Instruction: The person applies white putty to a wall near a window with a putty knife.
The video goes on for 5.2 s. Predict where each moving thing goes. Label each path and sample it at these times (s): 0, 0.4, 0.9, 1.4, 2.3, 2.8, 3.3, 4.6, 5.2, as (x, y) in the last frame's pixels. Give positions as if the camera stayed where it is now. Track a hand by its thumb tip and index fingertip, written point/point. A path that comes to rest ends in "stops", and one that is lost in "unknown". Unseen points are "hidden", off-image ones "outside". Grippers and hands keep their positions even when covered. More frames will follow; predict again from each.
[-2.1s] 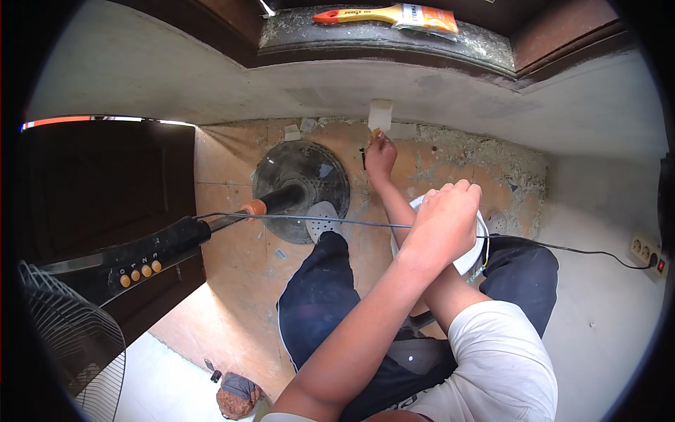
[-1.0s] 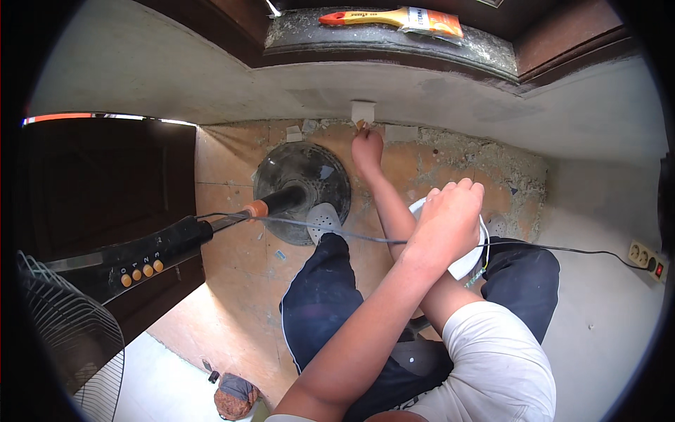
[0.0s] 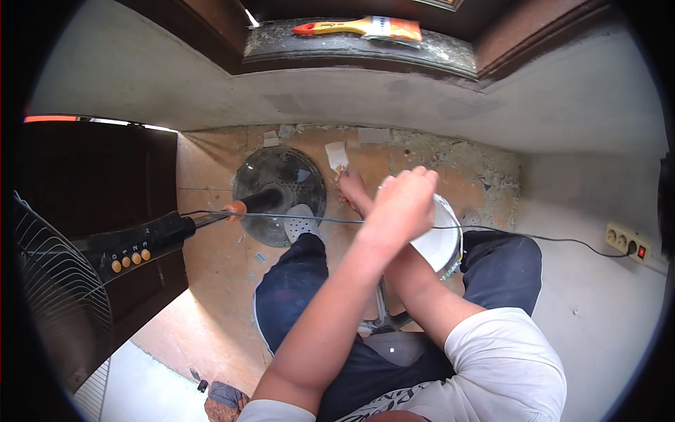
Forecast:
paintbrush coated in white: (337, 160) (376, 195) (440, 274) (421, 240) (412, 227) (413, 229) (401, 237) (389, 254) (394, 240)
left hand: (424, 193)/(427, 185) (382, 169)/(387, 161) (376, 177)/(380, 167) (392, 203)/(397, 194) (404, 216)/(407, 205) stops
right hand: (343, 170)/(339, 180) (373, 201)/(373, 213) (453, 291)/(453, 285) (435, 246)/(434, 244) (423, 229)/(423, 231) (424, 231)/(425, 234) (402, 262)/(403, 267) (388, 272)/(395, 284) (405, 268)/(398, 268)

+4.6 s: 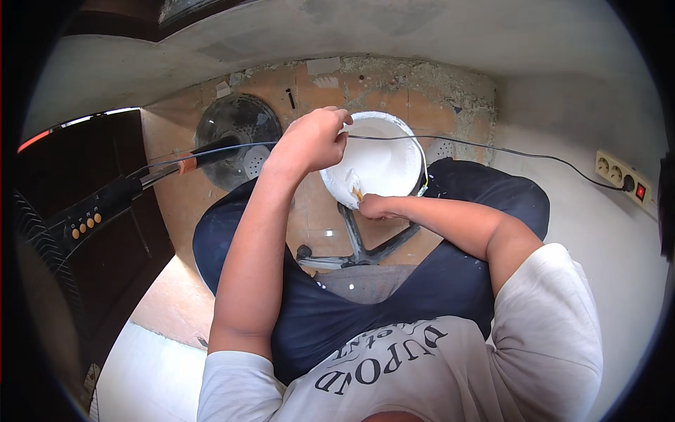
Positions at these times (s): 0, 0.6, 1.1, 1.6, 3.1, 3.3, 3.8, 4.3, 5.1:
paintbrush coated in white: (354, 185) (358, 169) (369, 156) (377, 127) (244, 55) (245, 61) (239, 58) (237, 53) (243, 49)
left hand: (339, 134)/(345, 123) (341, 132)/(346, 122) (346, 132)/(351, 121) (342, 138)/(342, 124) (341, 116)/(349, 108) (329, 118)/(336, 111) unknown
right hand: (355, 204)/(365, 216) (372, 198)/(366, 199) (378, 182)/(373, 178) (380, 158)/(375, 153) (244, 74)/(249, 81) (244, 72)/(249, 80) (238, 71)/(242, 83) (238, 64)/(239, 71) (239, 67)/(234, 82)

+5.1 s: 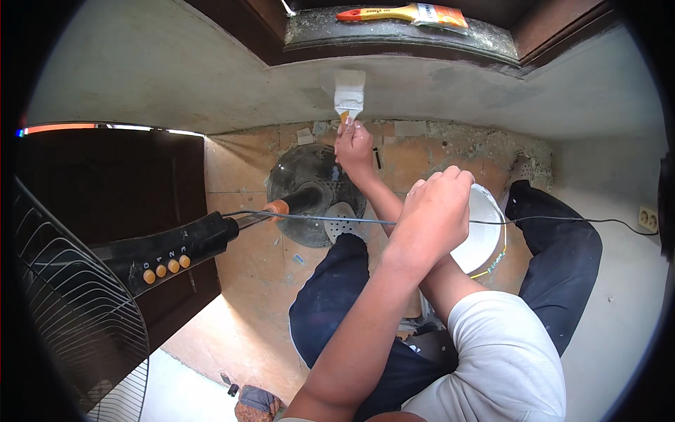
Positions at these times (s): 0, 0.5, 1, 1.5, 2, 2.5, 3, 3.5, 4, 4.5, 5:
paintbrush coated in white: (349, 101) (364, 118) (357, 117) (328, 97) (351, 116) (355, 96) (365, 117) (348, 100) (357, 128) (353, 118) (329, 108)
right hand: (344, 119)/(335, 134) (361, 125)/(359, 137) (354, 119)/(348, 137) (332, 118)/(331, 130) (350, 126)/(344, 145) (361, 110)/(357, 124) (360, 122)/(359, 143) (348, 114)/(344, 127) (356, 133)/(352, 148) (346, 124)/(341, 140) (333, 121)/(334, 127)

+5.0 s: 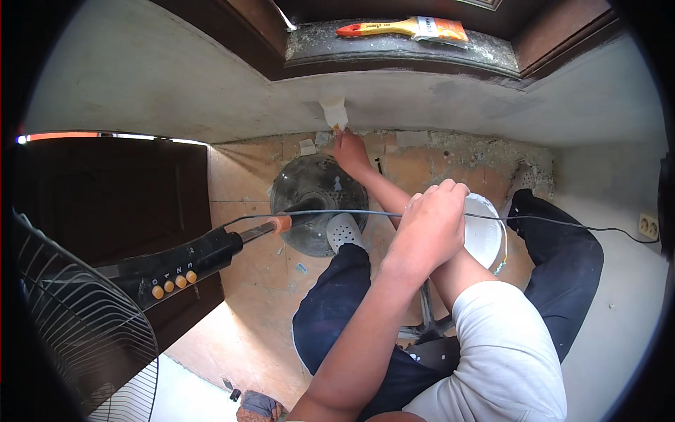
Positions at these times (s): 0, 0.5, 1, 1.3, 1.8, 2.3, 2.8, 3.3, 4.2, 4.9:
paintbrush coated in white: (335, 117) (348, 125) (331, 105) (352, 124) (346, 115) (355, 127) (349, 114) (369, 144) (434, 220) (460, 232)
left hand: (459, 205)/(463, 194) (461, 204)/(462, 192) (458, 204)/(460, 193) (461, 203)/(463, 192) (461, 204)/(462, 192) (465, 203)/(465, 193) (450, 199)/(450, 177) (446, 192)/(449, 168) (447, 187)/(439, 182) (449, 286)/(440, 264)
right hand: (339, 130)/(340, 136) (344, 127)/(338, 147) (331, 126)/(327, 138) (352, 130)/(352, 143) (345, 129)/(340, 145) (352, 134)/(353, 145) (348, 133)/(344, 145) (370, 148)/(370, 160) (442, 227)/(448, 243) (460, 238)/(463, 247)

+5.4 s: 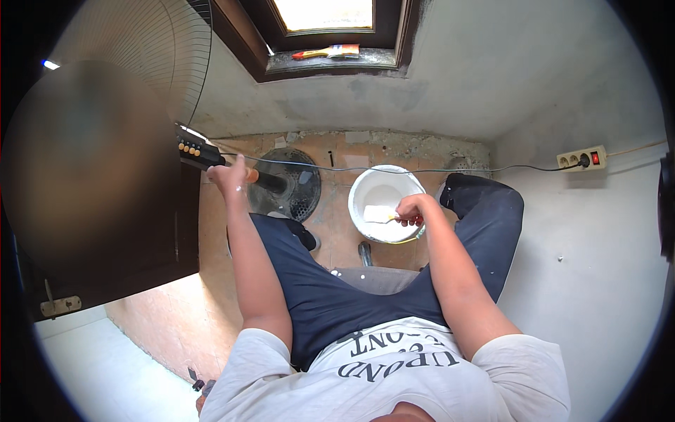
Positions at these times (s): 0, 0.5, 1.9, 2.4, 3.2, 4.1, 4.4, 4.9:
paintbrush coated in white: (381, 215) (391, 204) (402, 201) (392, 190) (338, 208) (294, 209) (301, 209) (312, 203)
white bucket with yellow handle: (387, 204) (387, 204) (387, 204) (378, 210) (333, 225) (236, 220) (237, 223) (238, 211)
black and orange pedestal fan: (194, 150) (195, 146) (216, 132) stops
left hand: (238, 156)/(217, 165) (205, 132)/(195, 136) (276, 172)/(267, 165) (390, 240)/(388, 220) (321, 220)/(328, 213) (224, 212)/(227, 206) (220, 218)/(219, 212) (233, 188)/(212, 180)
right hand: (399, 218)/(402, 223) (409, 216)/(416, 217) (411, 214)/(411, 211) (393, 211)/(394, 211) (342, 208)/(354, 213) (301, 215)/(322, 222) (309, 217)/(330, 227) (331, 209)/(351, 225)

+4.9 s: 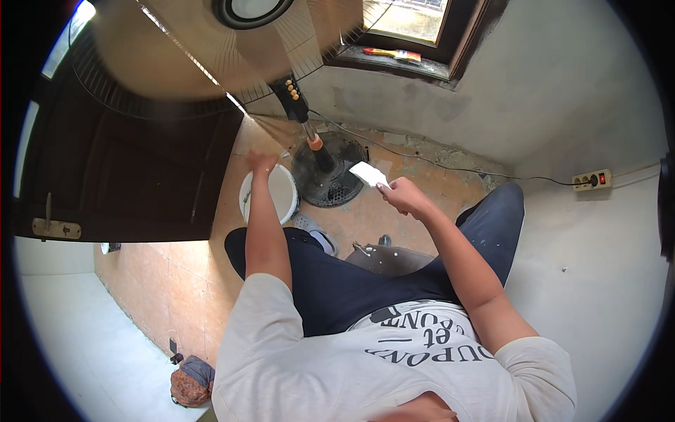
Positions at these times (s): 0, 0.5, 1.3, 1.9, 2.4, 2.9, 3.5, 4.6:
paintbrush coated in white: (371, 176) (417, 166) (480, 182) (524, 210) (532, 214) (535, 216) (540, 223) (435, 170)
black and orange pedestal fan: (290, 95) (303, 88) (400, 92) (527, 129) (567, 156) (566, 161) (576, 168) (570, 173)
left hand: (287, 154)/(266, 142) (318, 74)/(294, 72) (414, 90)/(402, 84) (524, 142)/(517, 130) (559, 165)/(553, 160) (557, 169)/(554, 163) (558, 178)/(561, 170) (408, 237)/(411, 222)
right hand: (386, 185)/(401, 203) (423, 178)/(433, 197) (483, 195)/(490, 219) (523, 223)/(519, 246) (531, 227)/(523, 246) (533, 230)/(528, 250) (537, 236)/(534, 257) (440, 183)/(447, 205)

